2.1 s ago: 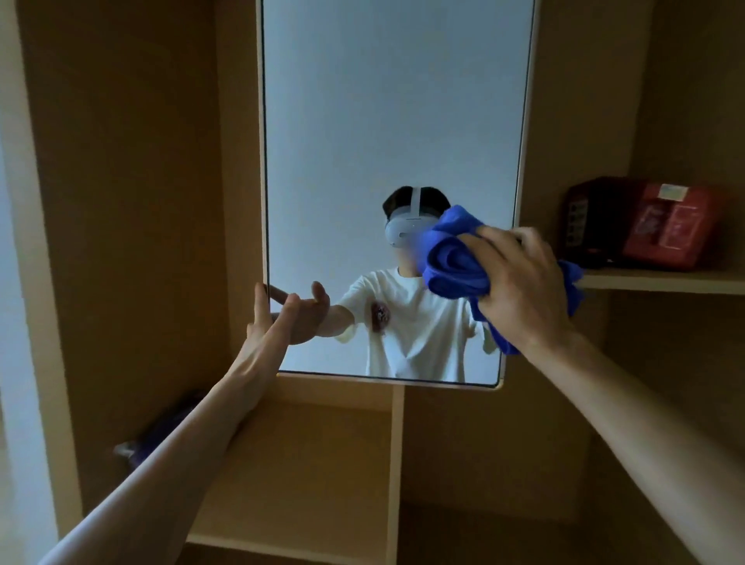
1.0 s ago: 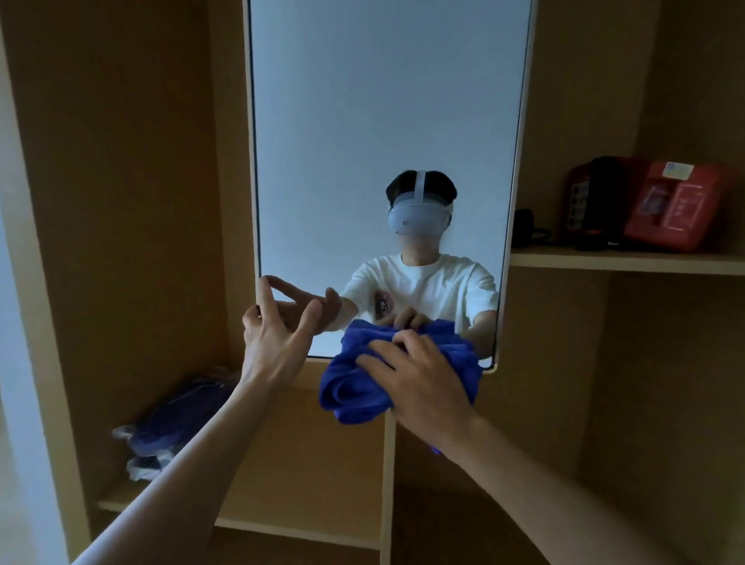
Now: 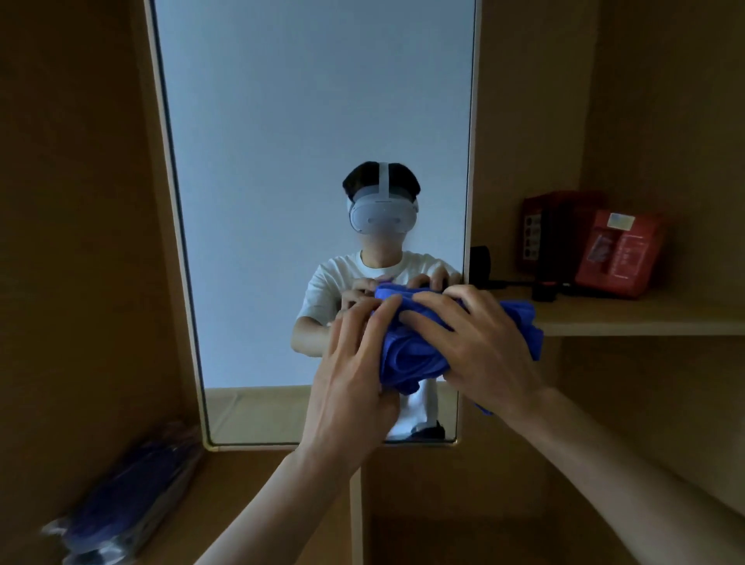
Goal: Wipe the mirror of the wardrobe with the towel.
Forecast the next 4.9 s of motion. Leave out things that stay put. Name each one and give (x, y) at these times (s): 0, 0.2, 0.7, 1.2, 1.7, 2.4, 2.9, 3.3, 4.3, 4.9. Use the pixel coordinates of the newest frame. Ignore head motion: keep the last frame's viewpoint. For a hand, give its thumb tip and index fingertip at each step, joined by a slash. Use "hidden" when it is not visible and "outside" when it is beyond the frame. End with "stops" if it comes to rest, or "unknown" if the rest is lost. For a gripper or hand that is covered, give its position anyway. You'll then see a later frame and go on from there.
blue towel: (448, 341) (454, 278) (469, 45) outside outside outside outside outside outside (338, 88)
left hand: (389, 378)/(394, 299) (432, 332)/(416, 240) (416, 81)/(409, 23) outside outside outside outside outside outside (304, 128)/(276, 66)
right hand: (427, 332)/(411, 307) (429, 271)/(415, 254) (448, 57)/(419, 28) outside outside outside outside outside outside (313, 112)/(300, 87)

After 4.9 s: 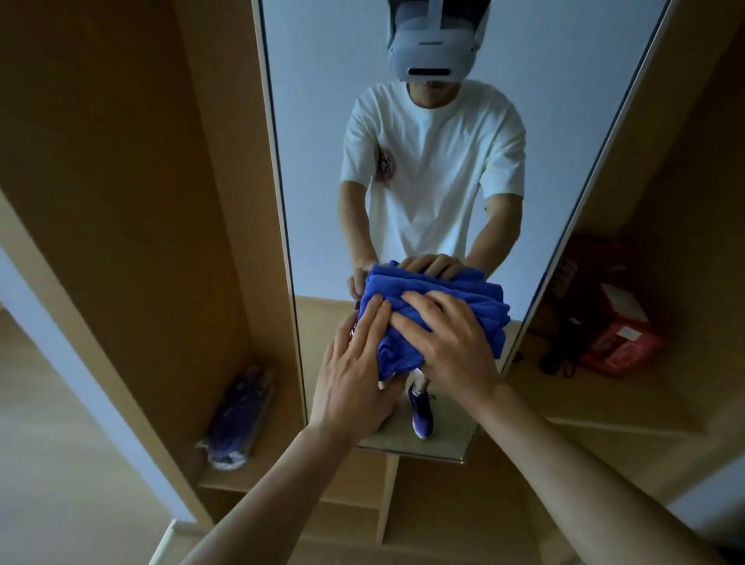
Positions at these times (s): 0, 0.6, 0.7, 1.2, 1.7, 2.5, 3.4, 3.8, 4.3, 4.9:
blue towel: (428, 323) (413, 397) (413, 407) (409, 447) (403, 479) (350, 467) (347, 415) (348, 360) (351, 268) (360, 116)
left hand: (403, 369)/(383, 302) (388, 438)/(372, 381) (388, 449)/(370, 393) (388, 489)/(372, 434) (386, 508)/(371, 455) (332, 496)/(313, 450) (318, 440)/(308, 396) (316, 385)/(302, 339) (313, 298)/(295, 242) (312, 158)/(281, 77)
right hand: (406, 328)/(397, 305) (390, 401)/(385, 383) (389, 410)/(384, 394) (392, 448)/(384, 436) (393, 481)/(380, 467) (334, 469)/(322, 457) (323, 413)/(315, 400) (328, 357)/(311, 344) (328, 267)/(306, 246) (352, 117)/(301, 85)

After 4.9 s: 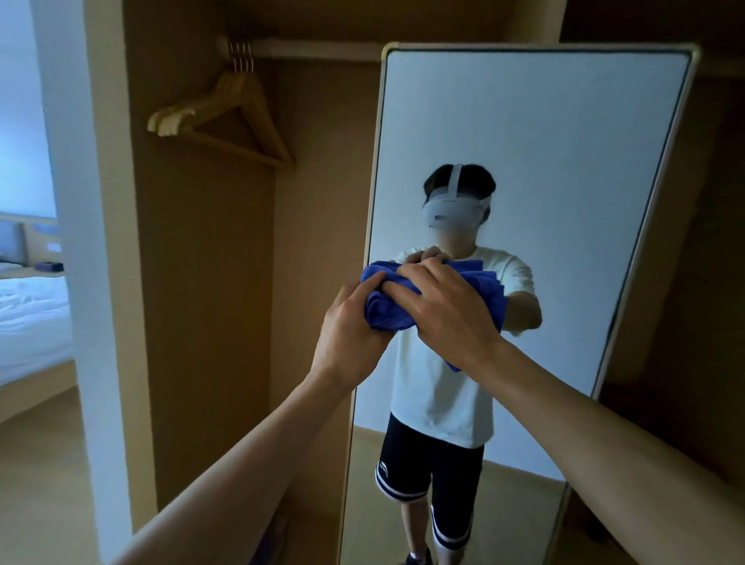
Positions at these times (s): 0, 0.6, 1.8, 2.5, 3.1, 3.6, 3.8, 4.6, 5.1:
blue towel: (432, 301) (446, 185) (485, 44) (607, 47) (440, 53) (501, 62) (573, 64) (551, 63) (420, 57)
left hand: (396, 326)/(380, 275) (418, 204)/(404, 152) (390, 86)/(370, 41) (412, 79)/(402, 40) (373, 53)/(399, 47) (394, 63)/(394, 30) (395, 65)/(393, 28) (379, 66)/(393, 22) (341, 75)/(368, 88)
right hand: (425, 300)/(393, 280) (430, 181)/(408, 160) (485, 34)/outside (600, 35)/outside (429, 44)/outside (497, 57)/outside (563, 59)/outside (552, 56)/(556, 14) (417, 47)/(396, 9)

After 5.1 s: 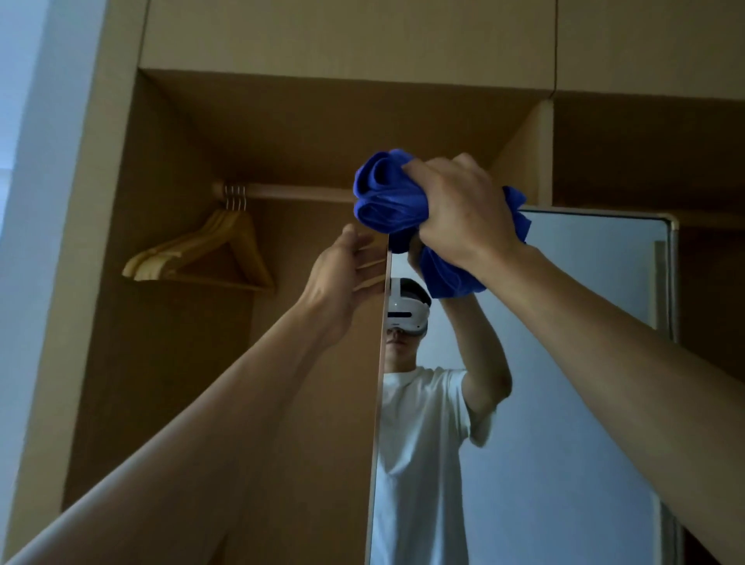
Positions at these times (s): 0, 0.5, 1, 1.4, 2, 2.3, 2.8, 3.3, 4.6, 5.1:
blue towel: (431, 217) (423, 336) (428, 255) (412, 329) (395, 473) (397, 429) (392, 515) outside outside outside
left hand: (349, 229)/(374, 239) (328, 208)/(371, 241) (335, 206)/(384, 233) (356, 205)/(391, 248) (368, 287)/(389, 306) (365, 318)/(389, 348) (361, 429)/(383, 427) outside/(372, 558) outside outside
right hand: (428, 209)/(406, 178) (409, 340)/(389, 321) (410, 248)/(384, 228) (375, 330)/(358, 317) (377, 491)/(356, 461) (370, 428)/(354, 404) (365, 514)/(349, 492) outside outside outside

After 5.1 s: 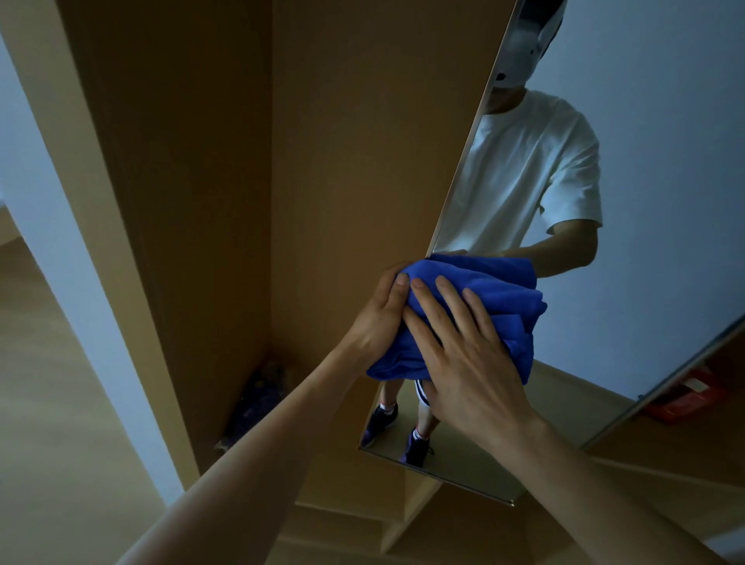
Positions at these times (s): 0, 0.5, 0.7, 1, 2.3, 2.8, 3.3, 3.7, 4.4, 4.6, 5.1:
blue towel: (454, 324) (450, 350) (439, 366) (424, 392) (443, 321) (428, 371) (423, 365) (407, 394) (394, 423) (389, 445) (384, 458)
left hand: (404, 271)/(415, 265) (404, 302)/(413, 306) (392, 326)/(405, 337) (382, 356)/(393, 367) (403, 268)/(417, 277) (383, 326)/(401, 339) (389, 316)/(406, 318) (375, 350)/(390, 363) (368, 380)/(382, 391) (363, 401)/(373, 410) (357, 418)/(371, 420)
right hand: (429, 376)/(414, 302) (458, 380)/(432, 321) (442, 401)/(419, 344) (417, 433)/(404, 375) (439, 334)/(423, 292) (417, 393)/(401, 351) (416, 383)/(401, 344) (403, 412)/(388, 377) (390, 436)/(374, 406) (382, 457)/(368, 428) (380, 470)/(364, 439)

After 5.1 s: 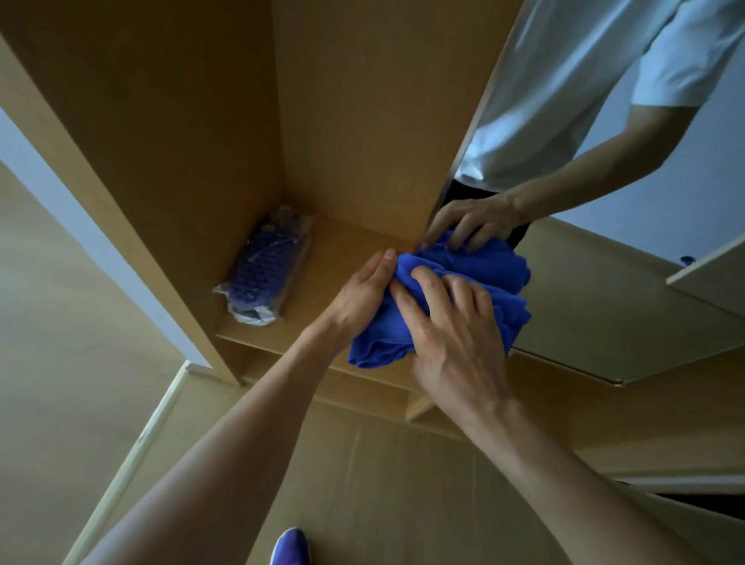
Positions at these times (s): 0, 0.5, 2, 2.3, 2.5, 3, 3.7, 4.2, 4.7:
blue towel: (435, 310) (427, 323) (412, 351) (401, 362) (428, 387) (416, 372) (490, 377) (441, 371) (452, 372)
left hand: (396, 249)/(419, 256) (387, 267)/(410, 272) (386, 312)/(406, 310) (388, 310)/(402, 300) (382, 312)/(402, 303) (382, 316)/(401, 312) (396, 314)/(409, 328) (396, 310)/(399, 299) (389, 302)/(397, 298)
right hand: (428, 326)/(406, 279) (402, 342)/(400, 295) (401, 362)/(395, 334) (398, 382)/(413, 350) (427, 395)/(443, 377) (404, 371)/(434, 357) (484, 371)/(509, 355) (438, 370)/(449, 343) (451, 365)/(461, 342)

